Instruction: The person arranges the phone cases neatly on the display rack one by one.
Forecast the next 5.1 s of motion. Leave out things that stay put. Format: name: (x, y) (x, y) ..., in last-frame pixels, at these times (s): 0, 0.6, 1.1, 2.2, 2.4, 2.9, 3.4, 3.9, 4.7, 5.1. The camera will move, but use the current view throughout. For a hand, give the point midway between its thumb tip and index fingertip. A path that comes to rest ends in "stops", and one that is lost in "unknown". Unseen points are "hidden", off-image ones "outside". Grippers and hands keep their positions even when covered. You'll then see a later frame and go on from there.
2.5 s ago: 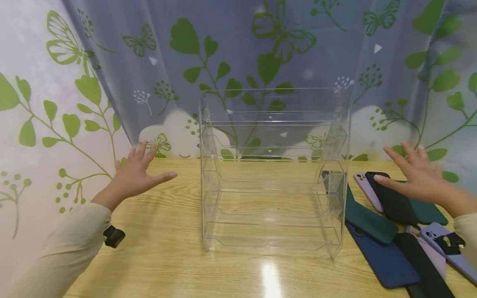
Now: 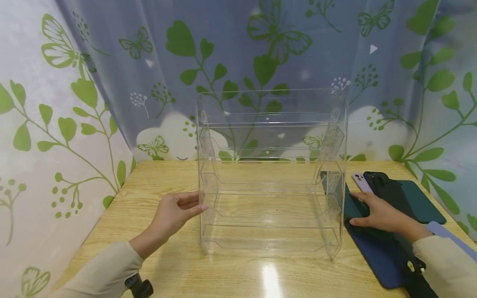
dark teal phone case: (366, 218) (377, 188) (384, 147) (285, 77) (271, 75) (255, 73) (246, 85) stops
right hand: (343, 204) (361, 168) (380, 124) (284, 60) (270, 58) (254, 58) (246, 70) (243, 76) (246, 80) (259, 82)

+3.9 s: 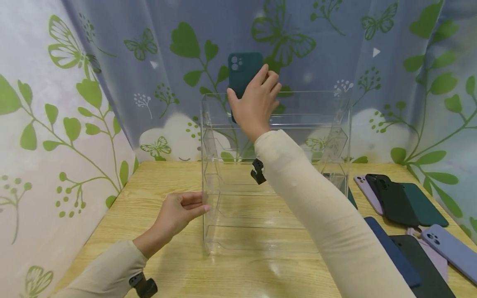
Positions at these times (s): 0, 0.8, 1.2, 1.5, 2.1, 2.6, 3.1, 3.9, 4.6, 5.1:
right hand: (247, 78) (250, 81) (263, 84) (286, 84) (347, 102) (387, 152) (378, 204) (357, 226) (359, 223) (366, 204)

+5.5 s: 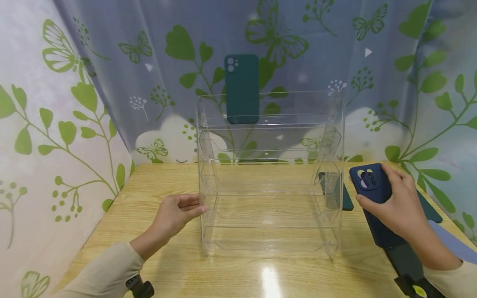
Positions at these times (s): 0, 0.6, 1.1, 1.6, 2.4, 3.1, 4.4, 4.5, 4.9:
navy blue phone case: (379, 206) (360, 154) (326, 114) (306, 78) (294, 82) stops
right hand: (364, 176) (351, 127) (324, 87) (306, 51) (294, 59) (291, 62) (321, 82) (327, 88) (355, 123)

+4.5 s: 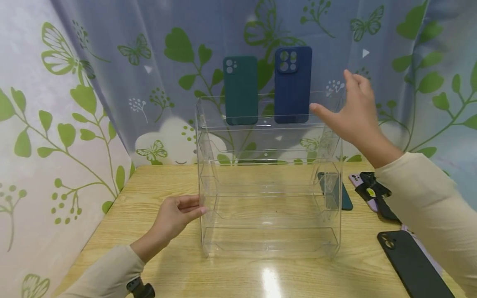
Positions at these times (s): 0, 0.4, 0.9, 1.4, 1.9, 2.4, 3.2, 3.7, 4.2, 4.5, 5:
black phone case: (414, 267) (414, 267) (414, 267) (414, 267) (414, 267) (412, 265) (415, 265) (407, 256) (401, 238) hidden (379, 221)
right hand: (325, 89) (353, 123) (381, 175) (391, 212) (390, 227) (386, 231) (384, 233) (379, 222) (369, 201) (363, 194) (352, 185)

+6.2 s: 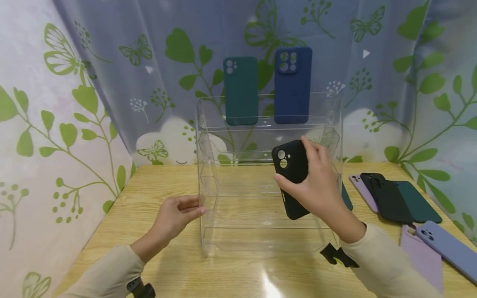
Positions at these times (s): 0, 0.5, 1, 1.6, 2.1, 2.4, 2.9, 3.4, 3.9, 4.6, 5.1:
black phone case: (295, 180) (267, 162) (252, 136) (247, 116) (243, 124) stops
right hand: (286, 154) (261, 138) (249, 112) (247, 94) (242, 102) (242, 105) (242, 105) (241, 106) (244, 111) (274, 124) (323, 139)

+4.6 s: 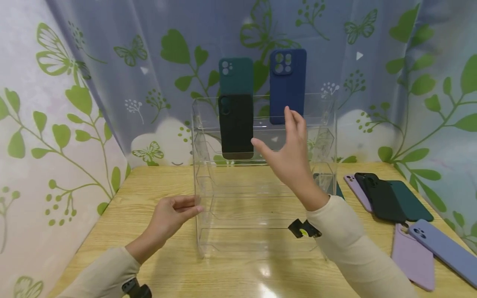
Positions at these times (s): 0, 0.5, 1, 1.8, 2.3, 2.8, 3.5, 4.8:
periwinkle blue phone case: (444, 248) (444, 248) (444, 248) (444, 248) (440, 244) (437, 242) (412, 217) (330, 171)
right hand: (269, 125) (317, 139) (379, 171) (421, 225) (424, 229) (423, 227) (406, 195) (325, 150)

